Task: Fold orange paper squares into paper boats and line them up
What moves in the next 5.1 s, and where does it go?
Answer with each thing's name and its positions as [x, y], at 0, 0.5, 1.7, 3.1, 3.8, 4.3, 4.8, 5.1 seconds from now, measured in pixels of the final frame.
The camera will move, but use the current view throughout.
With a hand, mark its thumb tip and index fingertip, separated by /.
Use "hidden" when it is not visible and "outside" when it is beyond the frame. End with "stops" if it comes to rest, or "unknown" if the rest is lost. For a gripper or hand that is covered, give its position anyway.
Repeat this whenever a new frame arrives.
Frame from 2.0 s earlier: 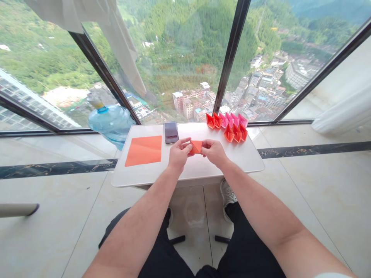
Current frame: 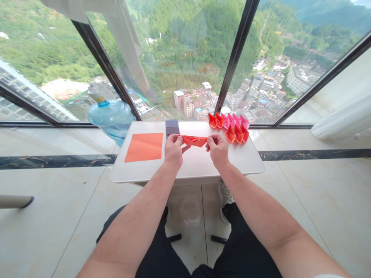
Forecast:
orange folded paper boat: [194, 141] [192, 142] [197, 151] stops
left hand: [182, 136]/[180, 137] [181, 133]/[177, 135] [194, 149]/[196, 143] [195, 150]/[196, 148] [195, 151]/[195, 150] [194, 151]/[195, 151] [195, 152]/[198, 150] [195, 151]/[198, 150]
right hand: [207, 137]/[209, 140] [204, 145]/[205, 145] [198, 149]/[198, 149] [198, 152]/[199, 151] [199, 151]/[199, 152] [199, 144]/[198, 149] stops

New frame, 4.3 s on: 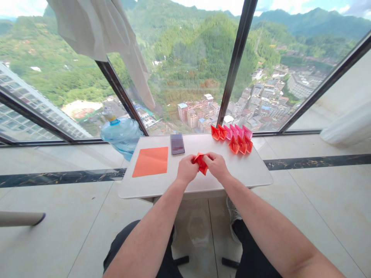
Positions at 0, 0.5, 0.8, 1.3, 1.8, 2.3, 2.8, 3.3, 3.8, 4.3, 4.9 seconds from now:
orange folded paper boat: [201, 163] [202, 163] [203, 163] [202, 163] [200, 164] [199, 161] [201, 163] [204, 158] [202, 155] [202, 155] [199, 158]
left hand: [199, 164]/[200, 164] [200, 165]/[203, 162] [200, 164]/[203, 162] [199, 158]/[202, 162] [198, 158]/[201, 160] [196, 156]/[198, 161] [198, 160]/[202, 158] [202, 161]/[202, 161] [198, 157]/[197, 153] [196, 157]/[196, 151] [197, 159]/[193, 155]
right hand: [203, 157]/[203, 161] [202, 159]/[202, 159] [202, 159]/[203, 159] [204, 157]/[203, 160] [204, 158]/[204, 164] [200, 159]/[199, 162] [202, 158]/[201, 160] [208, 157]/[205, 154] [206, 157]/[203, 147] [211, 154]/[205, 149] [207, 160]/[207, 162]

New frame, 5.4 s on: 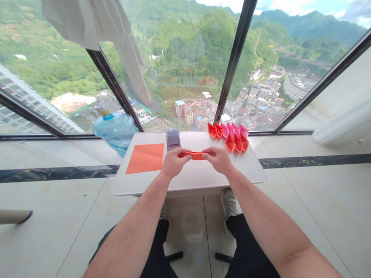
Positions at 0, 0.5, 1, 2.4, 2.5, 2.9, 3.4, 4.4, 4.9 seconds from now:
left hand: [192, 156]/[192, 153] [191, 154]/[190, 156] [196, 159]/[195, 160] [192, 159]/[194, 160] [192, 159]/[194, 161] [195, 167]/[193, 170] [195, 168]/[194, 172] [198, 167]/[198, 158] [200, 158]/[195, 153]
right hand: [202, 155]/[202, 153] [204, 154]/[204, 156] [200, 159]/[200, 158] [202, 158]/[205, 161] [202, 158]/[205, 161] [201, 161]/[204, 163] [199, 166]/[203, 169] [205, 160]/[211, 163] [195, 161]/[200, 159]

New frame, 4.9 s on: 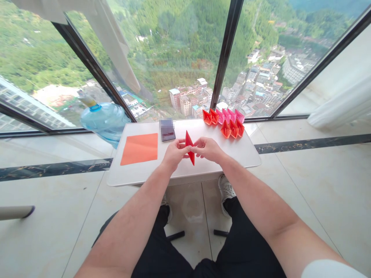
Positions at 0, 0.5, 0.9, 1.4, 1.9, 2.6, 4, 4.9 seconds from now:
orange folded paper boat: [190, 148] [189, 143] [187, 142] [214, 130] [217, 129] [218, 128] [220, 129] [221, 129]
right hand: [189, 149]/[195, 148] [196, 149]/[193, 150] [192, 154]/[193, 151] [214, 140]/[215, 144] [215, 138]/[217, 140] [217, 137]/[217, 139] [224, 138]/[225, 139] [222, 138]/[225, 138]

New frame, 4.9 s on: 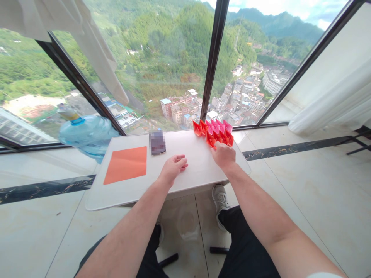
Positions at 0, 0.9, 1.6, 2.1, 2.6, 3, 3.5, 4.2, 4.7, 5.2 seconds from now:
orange paper sheet: [126, 164] [127, 164] [125, 166] [125, 164] [124, 163] [124, 163] [122, 160] [164, 153] [201, 149] [197, 149]
left hand: [189, 158]/[185, 157] [130, 170]/[134, 164] [132, 178]/[135, 167] [139, 178]/[136, 167] [135, 174]/[134, 171] [134, 173]/[135, 169] [132, 165]/[135, 163] [155, 153]/[151, 149] [192, 150]/[189, 149] [185, 150]/[183, 148]
right hand: [213, 148]/[216, 148] [147, 174]/[146, 170] [141, 179]/[141, 171] [142, 178]/[139, 168] [145, 169]/[146, 171] [146, 169]/[145, 170] [144, 164]/[140, 164] [188, 155]/[184, 142] [211, 149]/[215, 151] [210, 150]/[208, 149]

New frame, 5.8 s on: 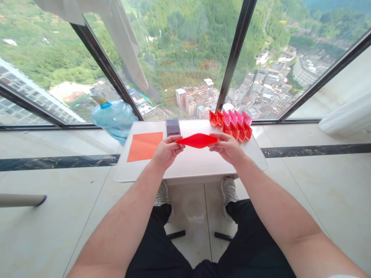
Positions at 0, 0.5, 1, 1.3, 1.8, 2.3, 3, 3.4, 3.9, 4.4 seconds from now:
orange paper sheet: [197, 141] [201, 136] [199, 138] [200, 138] [200, 138] [202, 145] [208, 157] [204, 153] [203, 152] [197, 158]
left hand: [182, 144]/[182, 139] [190, 137]/[186, 137] [185, 136]/[183, 140] [185, 136]/[184, 141] [185, 136]/[183, 141] [189, 139]/[186, 144] [200, 142]/[196, 145] [195, 135]/[193, 140] [199, 135]/[196, 142] [200, 144]/[194, 149]
right hand: [214, 144]/[210, 136] [213, 138]/[212, 140] [212, 139]/[213, 142] [212, 138]/[213, 142] [212, 139]/[213, 143] [215, 135]/[213, 136] [203, 138]/[207, 142] [205, 134]/[208, 139] [206, 132]/[209, 138] [202, 140]/[202, 138]

